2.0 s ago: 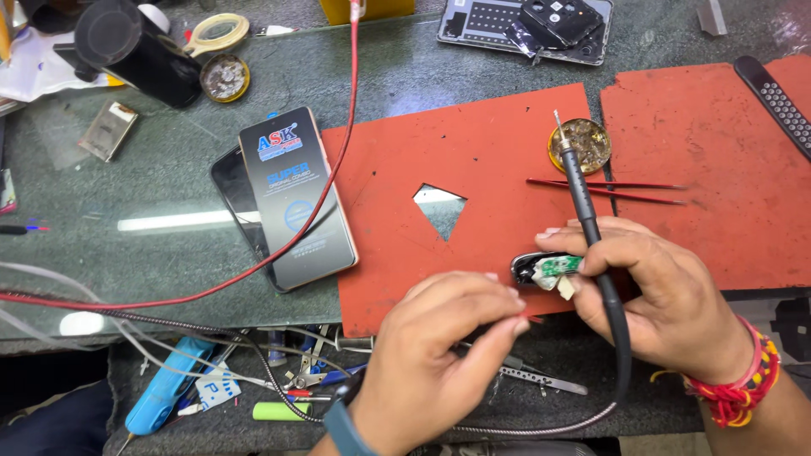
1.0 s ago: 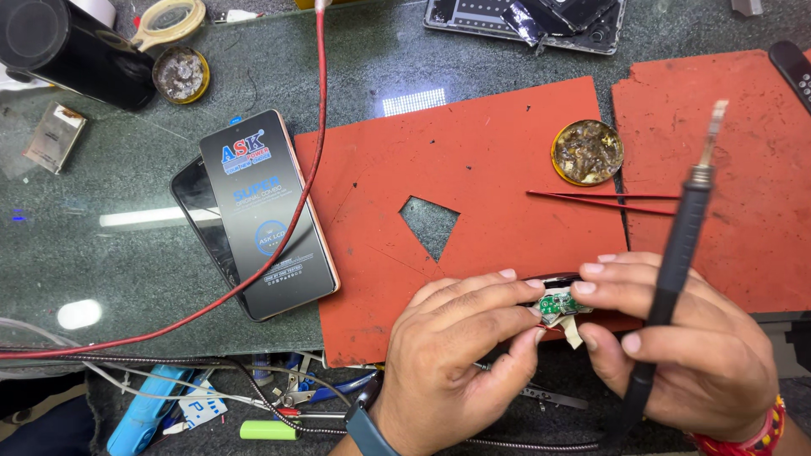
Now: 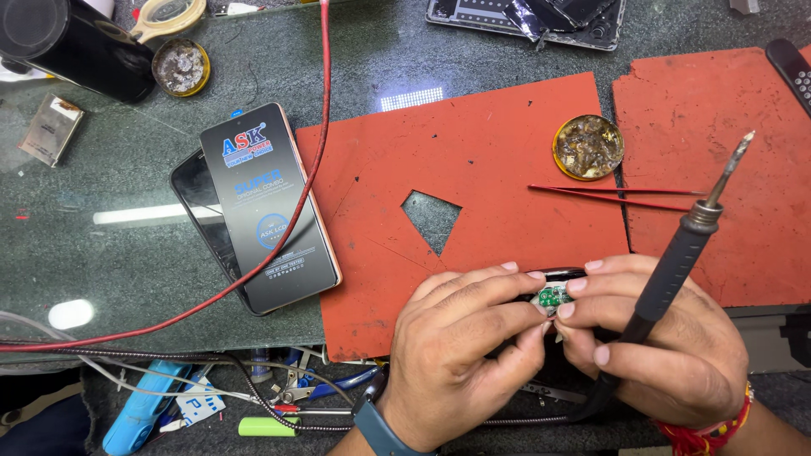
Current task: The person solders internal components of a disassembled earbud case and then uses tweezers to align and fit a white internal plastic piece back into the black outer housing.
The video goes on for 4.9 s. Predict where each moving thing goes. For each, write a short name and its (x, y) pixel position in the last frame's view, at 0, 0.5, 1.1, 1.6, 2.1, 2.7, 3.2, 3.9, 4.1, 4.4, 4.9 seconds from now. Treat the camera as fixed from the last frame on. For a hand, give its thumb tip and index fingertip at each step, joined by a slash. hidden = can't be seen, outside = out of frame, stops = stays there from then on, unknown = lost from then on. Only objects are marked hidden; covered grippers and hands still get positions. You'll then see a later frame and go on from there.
black soldering iron: (669, 272) (676, 274) (732, 352) (649, 396) (610, 385) (601, 374) (600, 371) (600, 373) (598, 373) (600, 372) (607, 373)
left hand: (539, 331)/(535, 313) (535, 318)/(526, 312) (525, 315)/(519, 310) (531, 315)/(523, 312) (529, 312)/(521, 306) (529, 317)/(519, 308) (531, 317)/(521, 308) (531, 318)/(521, 309) (531, 316)/(521, 308) (531, 316)/(521, 317) (533, 318)/(521, 315)
right hand: (556, 333)/(603, 335) (570, 331)/(622, 329) (662, 417)/(716, 414) (619, 400)/(672, 428) (576, 392)/(612, 399) (570, 373)/(598, 376) (569, 373)/(599, 374) (569, 377)/(599, 379) (570, 379)/(599, 380) (568, 376)/(600, 376) (580, 372)/(610, 372)

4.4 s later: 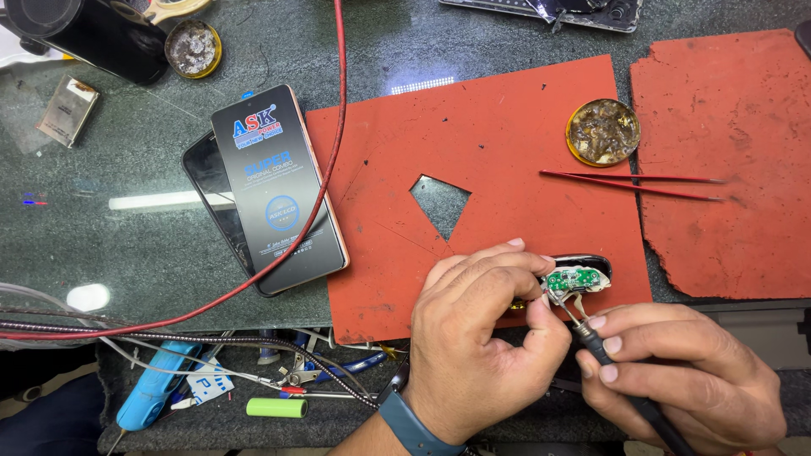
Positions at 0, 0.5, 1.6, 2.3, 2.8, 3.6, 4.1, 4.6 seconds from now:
right hand: (575, 366)/(608, 367) (588, 362)/(619, 363) (576, 398)/(592, 386) (567, 394)/(585, 383) stops

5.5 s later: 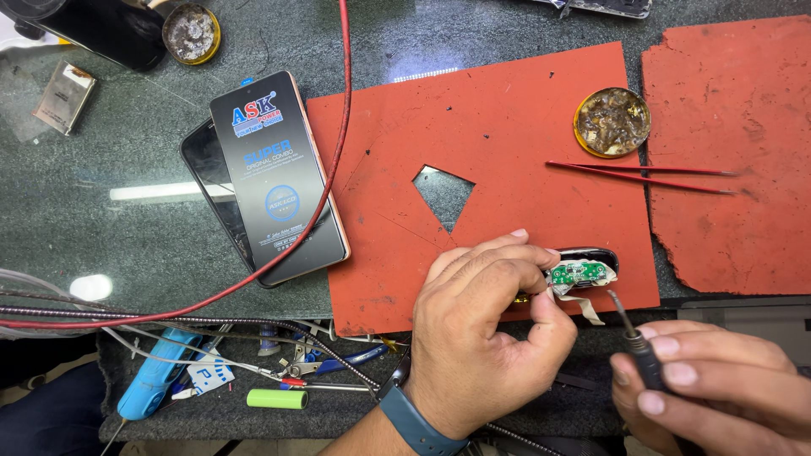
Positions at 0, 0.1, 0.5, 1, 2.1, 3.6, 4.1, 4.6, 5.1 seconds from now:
black soldering iron: (651, 377) (670, 373) (692, 368) (695, 346) (663, 329) (654, 345) (667, 354) (772, 359) (759, 345)
opened black earbud case with circuit board: (582, 269) (580, 268) (583, 267) (590, 261) (577, 268) (578, 293) (574, 289) stops
left hand: (544, 297)/(533, 297) (544, 297)/(533, 297) (546, 298)/(535, 298) (555, 300)/(544, 292) (559, 307)/(564, 281) (553, 298)/(547, 290) (555, 299)/(545, 289) (553, 298)/(546, 287) (548, 293)/(542, 282)
right hand: (607, 364)/(645, 389) (626, 358)/(672, 384) (645, 353)/(702, 340) (592, 319)/(634, 313) (572, 303)/(633, 304) (569, 320)/(630, 309) (572, 325)/(646, 312) (711, 380)/(698, 302) (709, 343)/(733, 312)

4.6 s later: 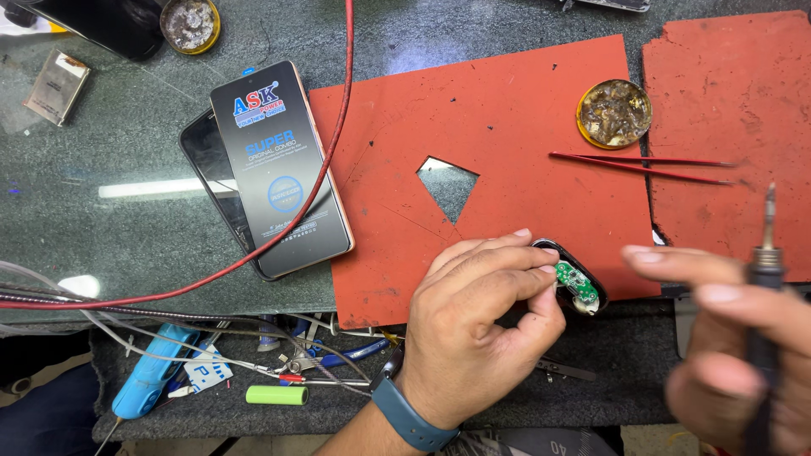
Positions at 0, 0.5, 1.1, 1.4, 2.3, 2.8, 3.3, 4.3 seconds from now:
black soldering iron: (763, 342) (749, 332) (708, 328) (701, 331) (694, 334) stops
right hand: (705, 364)/(692, 289) (701, 332)/(724, 299) (676, 334)/(664, 319) (662, 328)/(651, 326) (650, 333)/(643, 324) (649, 333)/(643, 324) (645, 341)/(643, 329) (651, 337)/(644, 327)

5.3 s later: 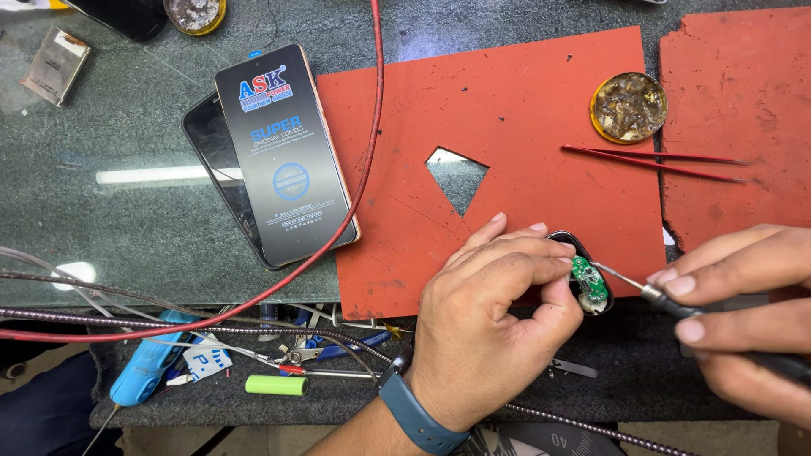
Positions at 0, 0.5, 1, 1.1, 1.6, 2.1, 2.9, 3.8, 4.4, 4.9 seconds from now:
black soldering iron: (729, 338) (748, 305) (673, 311) (672, 312) (674, 298) (754, 344) (502, 407) hidden hidden hidden
opened black earbud case with circuit board: (584, 275) (588, 276) (592, 274) (590, 273) (596, 248) (589, 258) (581, 265) stops
left hand: (560, 280)/(562, 270) (563, 282)/(566, 268) (569, 294)/(573, 267) (568, 298)/(575, 260) (560, 291)/(580, 248) (541, 302)/(569, 265) outside (47, 304)/(26, 291) outside (6, 156)/outside
right hand: (697, 338)/(702, 330) (775, 338)/(727, 277) (579, 319)/(639, 266) (576, 313)/(636, 268) (604, 281)/(652, 259) (668, 304)/(709, 306) (488, 446)/(479, 383) (576, 392)/(593, 376) (586, 382)/(620, 362) (581, 381)/(611, 364)

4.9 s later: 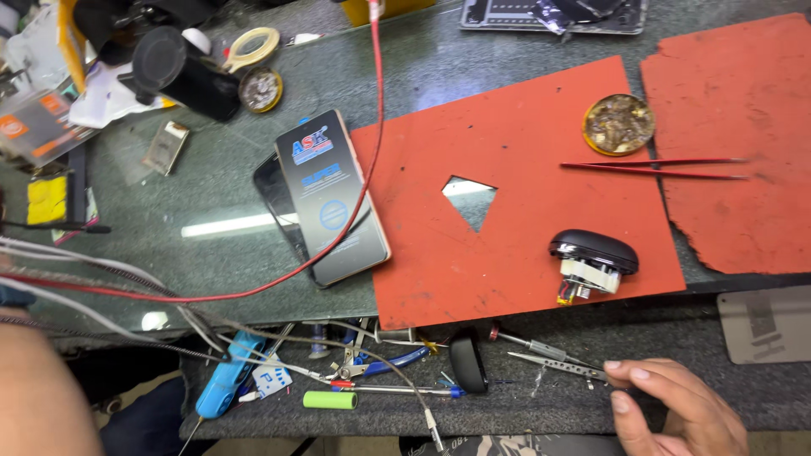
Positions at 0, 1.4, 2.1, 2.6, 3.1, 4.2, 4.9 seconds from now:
opened black earbud case with circuit board: (592, 261) (592, 261) (616, 262) (440, 294) (441, 298) (467, 297) (469, 290)
grey braided charging cable with plug: (430, 422) (430, 422) (462, 389) (489, 363) (477, 347) (493, 341) (493, 334)
left hand: (131, 215)/(119, 199) (332, 393)/(334, 379) (605, 304)/(630, 228) (468, 327)/(450, 241) (447, 314)/(441, 255) (458, 329)/(451, 256) (460, 327)/(435, 257)
right hand: (617, 386)/(643, 365) (536, 435)/(522, 417) outside (490, 383)/(476, 368) (484, 363)/(475, 346) (501, 354)/(489, 344) (505, 349)/(487, 342)

